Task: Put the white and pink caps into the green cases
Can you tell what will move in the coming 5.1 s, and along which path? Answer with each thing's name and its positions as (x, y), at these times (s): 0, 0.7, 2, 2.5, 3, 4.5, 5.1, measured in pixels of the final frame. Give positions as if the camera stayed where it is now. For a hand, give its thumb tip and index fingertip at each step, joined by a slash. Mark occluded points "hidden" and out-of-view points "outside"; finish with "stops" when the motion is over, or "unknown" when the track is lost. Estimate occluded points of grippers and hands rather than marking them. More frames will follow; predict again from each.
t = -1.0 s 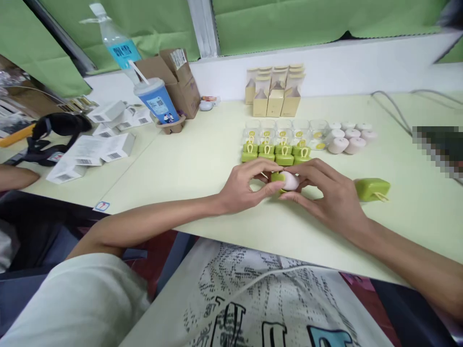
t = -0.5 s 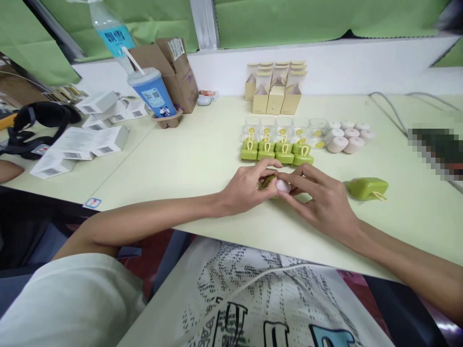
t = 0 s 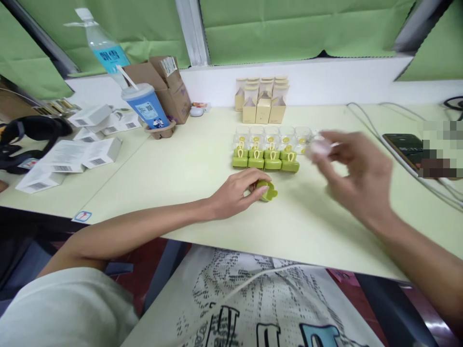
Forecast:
pale pink cap: (319, 147) (350, 149) hidden hidden (349, 150) stops
pale pink cap: hidden hidden hidden hidden (282, 181) (259, 187) (260, 181)
green case base: (267, 191) (268, 193) (344, 190) (344, 190) (294, 182) (308, 170) (309, 166)
green case lid with loop: (347, 189) (347, 189) (305, 156) stops
left hand: (267, 187)/(272, 183) (267, 194)/(273, 188) (240, 158)/(234, 146) (240, 159)/(234, 147) (270, 203)/(274, 176) (263, 193)/(266, 182) (266, 191)/(268, 176)
right hand: (318, 155)/(317, 141) (344, 154)/(355, 148) (310, 162)/(313, 160) (318, 157)/(326, 163) (281, 191)/(278, 169) (309, 172)/(308, 162) (300, 171)/(304, 163)

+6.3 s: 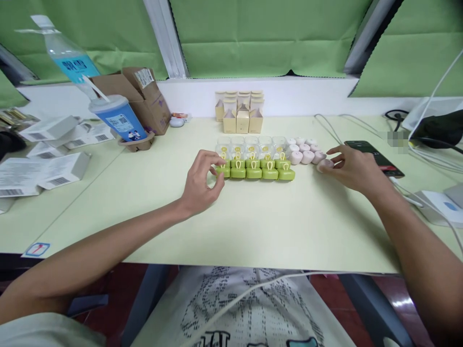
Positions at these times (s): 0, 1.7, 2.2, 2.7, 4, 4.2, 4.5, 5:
left hand: (222, 173)/(226, 166) (224, 173)/(229, 168) (206, 155)/(204, 150) (212, 162)/(216, 156) (214, 162)/(215, 160) stops
right hand: (319, 166)/(327, 159) (294, 128)/(300, 133) unknown

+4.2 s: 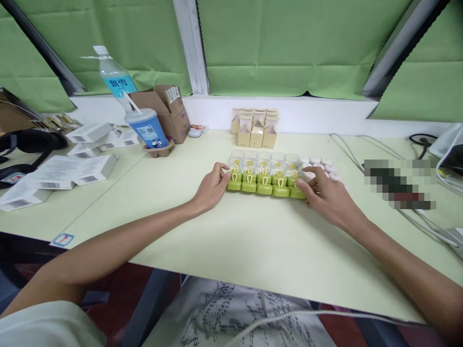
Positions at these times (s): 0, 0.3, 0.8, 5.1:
right hand: (295, 181)/(299, 174) (287, 192)/(296, 175) (300, 181)/(305, 178) (345, 165)/(337, 176)

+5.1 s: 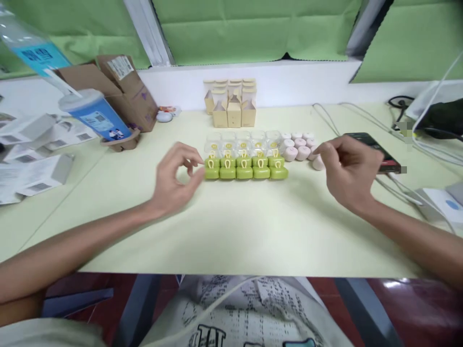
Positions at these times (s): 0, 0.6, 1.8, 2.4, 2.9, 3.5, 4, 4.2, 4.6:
left hand: (206, 167)/(201, 163) (207, 174)/(206, 167) (216, 176)/(213, 159) stops
right hand: (324, 141)/(316, 154) (285, 167)/(285, 161) (275, 174)/(272, 161) (276, 173)/(273, 160) stops

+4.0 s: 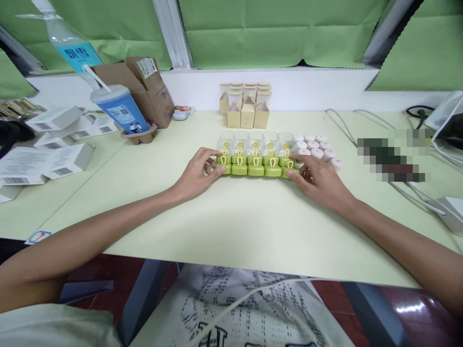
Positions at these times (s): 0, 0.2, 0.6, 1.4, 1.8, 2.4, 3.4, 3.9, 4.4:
green case base: (239, 170) (239, 170) (239, 170) (239, 170) (239, 170) (240, 171) (238, 174) (239, 180) (238, 181)
green case base: (255, 171) (255, 171) (255, 171) (255, 171) (255, 171) (255, 171) (255, 176) (255, 181) (255, 183)
green case lid with loop: (239, 160) (239, 160) (239, 160) (239, 160) (239, 160) (240, 161) (239, 165) (240, 170) (239, 171)
green case lid with loop: (255, 161) (255, 161) (255, 161) (255, 161) (255, 161) (255, 161) (255, 165) (255, 170) (255, 171)
green case lid with loop: (271, 161) (271, 161) (271, 161) (271, 161) (271, 161) (272, 162) (270, 166) (270, 171) (271, 172)
left hand: (225, 168)/(223, 157) (226, 167)/(223, 157) (226, 167)/(223, 157) (229, 171)/(224, 159) (227, 171)/(224, 158) (245, 173)/(244, 157) (243, 175)/(247, 162) (244, 182)/(246, 167) (244, 182)/(246, 168)
right hand: (287, 171)/(287, 161) (287, 172)/(287, 160) (287, 172)/(288, 160) (287, 173)/(289, 162) (286, 173)/(289, 161) (276, 173)/(273, 154) (262, 177)/(262, 162) (264, 181)/(263, 166) (264, 183)/(263, 167)

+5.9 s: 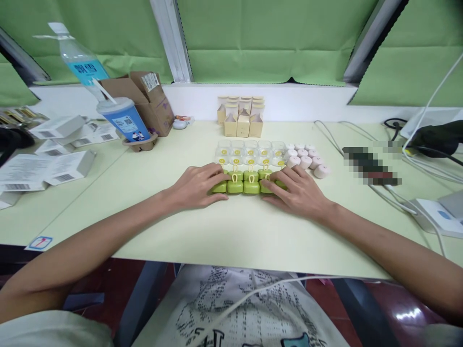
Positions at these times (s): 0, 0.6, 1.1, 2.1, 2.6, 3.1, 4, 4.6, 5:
green case base: hidden hidden (277, 194) (292, 188) (290, 194) stops
green case base: (219, 188) (219, 196) (218, 203) (215, 197) (216, 197) (223, 181) (219, 183) (221, 191) (222, 196)
green case base: (235, 187) (236, 187) (237, 195) (237, 195) (237, 195) (237, 195) (237, 195) (237, 194) (234, 199)
small yellow insert: hidden hidden hidden hidden hidden hidden (296, 159) (302, 174) (307, 184)
left hand: (230, 197)/(228, 180) (231, 192)/(231, 185) (236, 187)/(233, 188) (229, 208)/(230, 187) (222, 204)/(228, 187) (230, 193)/(226, 161) (224, 192)/(228, 179) (237, 201)/(243, 178) (238, 203)/(241, 187)
right hand: (266, 194)/(263, 186) (264, 189)/(258, 184) (264, 190)/(258, 184) (291, 189)/(282, 184) (280, 167)/(277, 167) (230, 177)/(229, 183) (297, 165)/(297, 167) (255, 191)/(251, 196) (244, 197)/(241, 202)

